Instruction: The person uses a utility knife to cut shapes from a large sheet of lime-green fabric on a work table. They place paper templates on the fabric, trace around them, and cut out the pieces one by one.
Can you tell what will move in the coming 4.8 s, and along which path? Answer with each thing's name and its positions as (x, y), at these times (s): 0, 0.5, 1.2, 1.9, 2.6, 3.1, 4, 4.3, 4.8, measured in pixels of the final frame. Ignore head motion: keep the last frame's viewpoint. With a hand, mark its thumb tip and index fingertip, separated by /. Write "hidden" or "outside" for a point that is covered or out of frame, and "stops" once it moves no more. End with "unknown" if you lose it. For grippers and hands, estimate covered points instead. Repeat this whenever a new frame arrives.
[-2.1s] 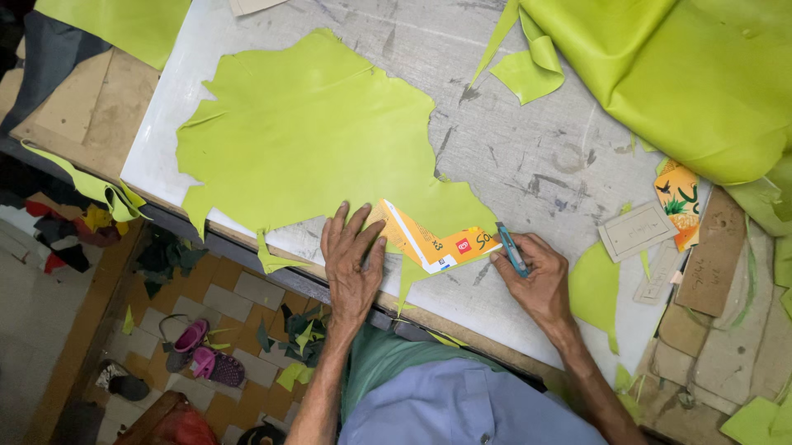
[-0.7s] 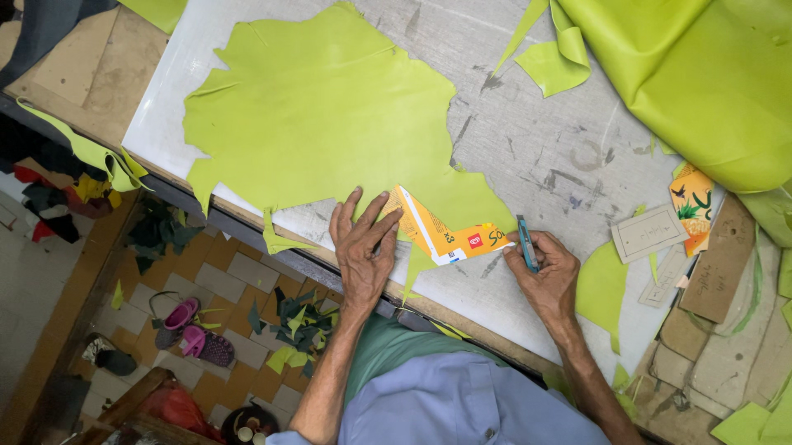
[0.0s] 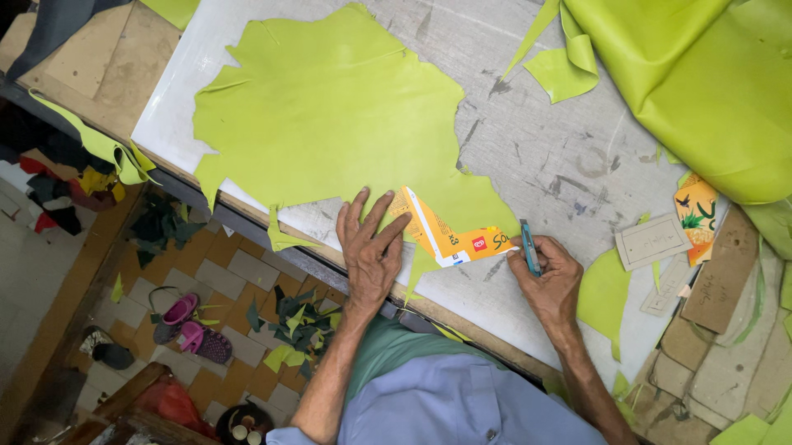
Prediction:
blue utility knife: (530, 248) (591, 240) (520, 221) (578, 298) (422, 195) (426, 201) (485, 218) (505, 223) (575, 213)
left hand: (399, 234)/(408, 218) (456, 249)/(418, 209) (462, 249)/(419, 208) (459, 256)/(418, 216) (453, 255)/(416, 216) (453, 257)/(418, 216) (455, 257)/(420, 216) (457, 255)/(421, 213) (455, 258)/(427, 222)
right hand: (511, 253)/(514, 241) (580, 239)/(580, 225) (522, 242)/(512, 217) (581, 319)/(572, 292) (438, 213)/(426, 190) (447, 228)/(433, 201) (514, 244)/(474, 226) (543, 234)/(486, 222) (630, 228)/(573, 207)

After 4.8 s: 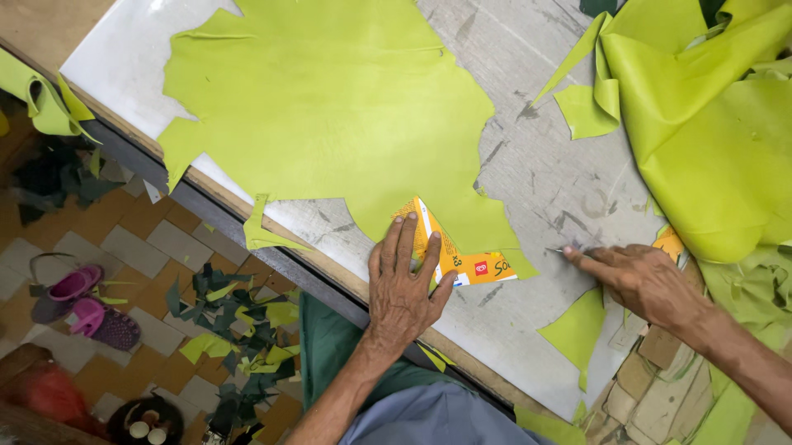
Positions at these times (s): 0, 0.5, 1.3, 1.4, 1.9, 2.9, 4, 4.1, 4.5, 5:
blue utility knife: (563, 251) (451, 288) (405, 251) (417, 265) (475, 334) (413, 227) (463, 361) (460, 358) (468, 360) (492, 315)
L-shaped card template, orange on one side: (453, 261) (429, 279) (459, 270) (433, 265) (443, 264) (465, 269) (487, 264) (482, 268) (432, 342) (426, 258)
irregular lime-green fabric sheet: (332, 105) (332, 105) (332, 105) (332, 105) (332, 105) (332, 105) (332, 105) (332, 105) (332, 105) (312, 112)
left hand: (452, 277)/(433, 236) (415, 234)/(410, 241) (404, 235)/(413, 243) (413, 235)/(411, 239) (419, 254)/(419, 247) (453, 235)/(455, 257) (424, 250)/(468, 245) (422, 252)/(467, 248) (445, 334)/(445, 331) (421, 240)/(440, 211)
right hand: (608, 274)/(565, 245) (461, 311)/(456, 284) (410, 280)/(393, 247) (420, 296)/(399, 252) (481, 357)/(475, 316) (402, 228)/(436, 209) (476, 346)/(483, 332) (473, 344)/(479, 328) (471, 341)/(468, 323) (466, 310)/(470, 297)

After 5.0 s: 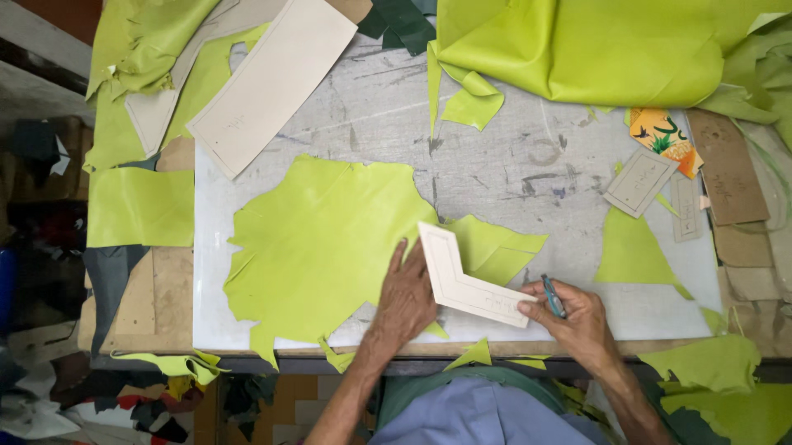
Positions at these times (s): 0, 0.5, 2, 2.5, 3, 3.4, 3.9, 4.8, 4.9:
blue utility knife: (553, 297) (493, 231) (530, 288) (515, 238) (484, 175) (390, 155) (464, 182) (433, 189) (433, 193)
L-shaped card template, orange on one side: (460, 288) (422, 220) (427, 228) (419, 217) (419, 215) (408, 201) (421, 212) (406, 192) (405, 191)
irregular lime-green fabric sheet: (324, 244) (319, 235) (310, 238) stops
L-shaped lime-green cutout: (489, 266) (489, 266) (484, 314) (670, 61) stops
left hand: (443, 278)/(441, 247) (407, 218)/(403, 189) (430, 241)/(407, 204) (425, 232)/(401, 192) (419, 230)/(400, 191) (425, 228)/(402, 184) stops
right hand: (523, 308)/(524, 294) (470, 236)/(475, 228) (536, 306)/(532, 298) (497, 250)/(501, 225) (490, 189)/(479, 160) (411, 163)/(389, 149) (465, 185)/(438, 169) (431, 199)/(430, 176) (432, 202)/(431, 178)

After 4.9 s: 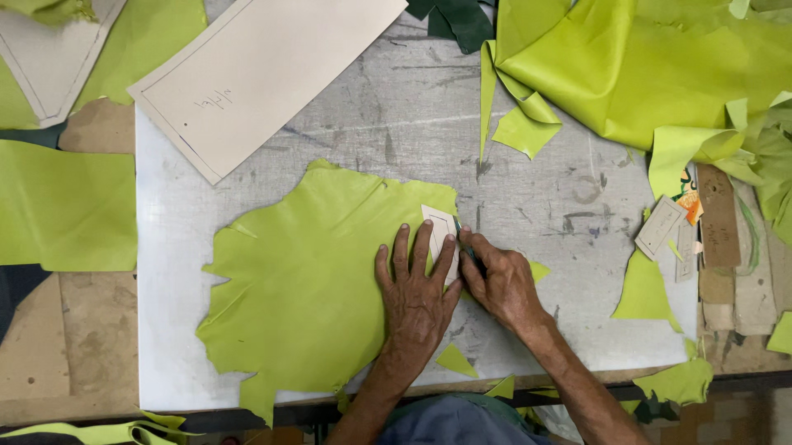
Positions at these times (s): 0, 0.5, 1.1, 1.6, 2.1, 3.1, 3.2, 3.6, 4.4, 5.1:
blue utility knife: (468, 247) (477, 276) (473, 258) (495, 272) (568, 303) (496, 394) (557, 348) (544, 316) (451, 283) (460, 305)
L-shaped card template, orange on one side: (443, 245) (455, 255) (464, 270) (462, 273) (461, 272) (437, 262) (440, 266) (450, 272) (482, 280) (490, 287)
left hand: (461, 287)/(451, 238) (463, 286)/(447, 239) (462, 290)/(457, 244) (461, 293)/(459, 251) (465, 291)/(469, 266) (470, 315)/(503, 301) (460, 316)/(493, 296) (449, 328)/(479, 302) (453, 260)/(471, 272) (448, 255)/(460, 267)
right hand: (467, 258)/(466, 231) (478, 292)/(474, 274) (502, 271)/(478, 254) (530, 291)/(504, 271) (574, 328)/(570, 300) (489, 386)/(491, 359) (549, 375)/(549, 343) (559, 335)/(550, 299) (450, 296)/(454, 269) (421, 257)/(417, 235)

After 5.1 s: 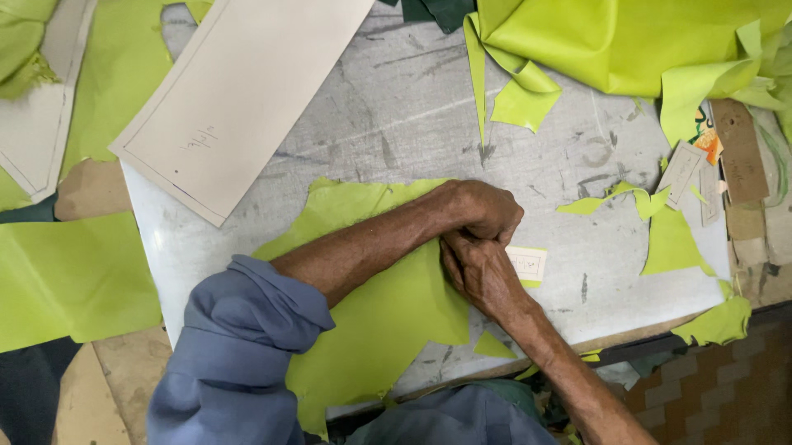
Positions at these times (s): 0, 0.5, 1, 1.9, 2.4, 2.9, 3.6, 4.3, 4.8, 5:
blue utility knife: (499, 291) (507, 303) (525, 296) (557, 283) (673, 268) (678, 302) (672, 271) (749, 361) outside outside
L-shaped card template, orange on one side: (522, 262) (511, 260) (515, 259) (480, 191) (513, 201) stops
L-shaped lime-green cutout: (695, 84) (695, 84) (695, 84) (695, 84) (695, 84) (746, 89) (600, 267) (674, 328) outside outside
L-shaped lime-green cutout: hidden hidden hidden (489, 261) (618, 274) (616, 265) (611, 274) (687, 339) outside outside
left hand: (476, 243)/(490, 252) (490, 255)/(492, 250) (500, 252)/(496, 243) (485, 213)/(471, 176) (654, 170)/(662, 151) (772, 124)/(751, 111) (620, 284)/(608, 256) (608, 237)/(613, 218) (633, 221)/(640, 206) (623, 227)/(633, 210)
right hand: (451, 251)/(442, 230) (534, 329)/(511, 288) (511, 304)/(478, 275) (566, 295)/(544, 262) (676, 302)/(677, 268) (660, 275)/(648, 261) (653, 267)/(647, 266) (726, 345)/(725, 331) outside outside

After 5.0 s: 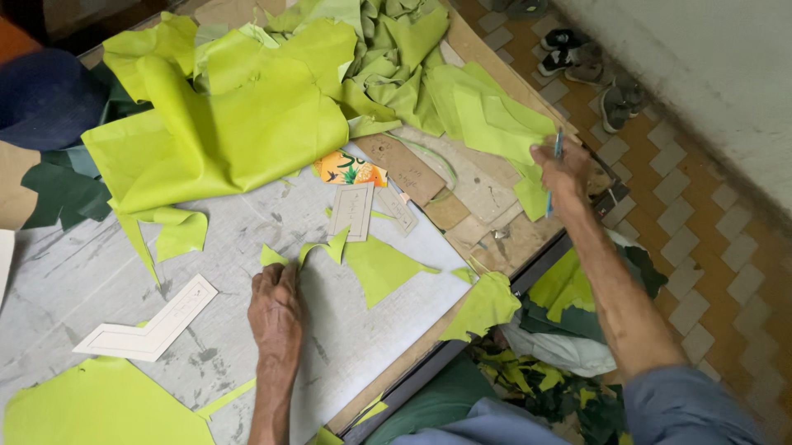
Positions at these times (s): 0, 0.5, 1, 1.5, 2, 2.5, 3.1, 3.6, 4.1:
blue utility knife: (556, 161) (558, 200) (514, 180) (273, 215) outside outside (203, 419) outside (38, 350)
L-shaped card template, orange on one side: (151, 336) (151, 336) (162, 301) (214, 333) outside outside outside outside hidden
irregular lime-green fabric sheet: (105, 410) (105, 410) (105, 410) (105, 410) (105, 410) (105, 410) (105, 410) (105, 410) outside
L-shaped lime-green cutout: (497, 127) (468, 111) (468, 111) hidden hidden hidden hidden hidden hidden
L-shaped lime-green cutout: (497, 131) (470, 113) (470, 113) hidden hidden hidden hidden hidden hidden
thin jagged lime-green trimming: (307, 248) (317, 296) hidden hidden hidden hidden hidden hidden hidden
small diamond-shaped green scrap: (215, 283) (215, 283) (215, 283) (249, 247) outside hidden hidden hidden hidden
left hand: (288, 281)/(291, 262) (298, 342)/(303, 328) (138, 301)/(146, 287) (177, 343)/(188, 329) outside outside outside outside outside
right hand: (535, 150)/(546, 143) (524, 178)/(529, 164) (494, 176)/(496, 164) (283, 234)/(266, 208) outside outside outside/(191, 408) outside (45, 382)/(33, 345)

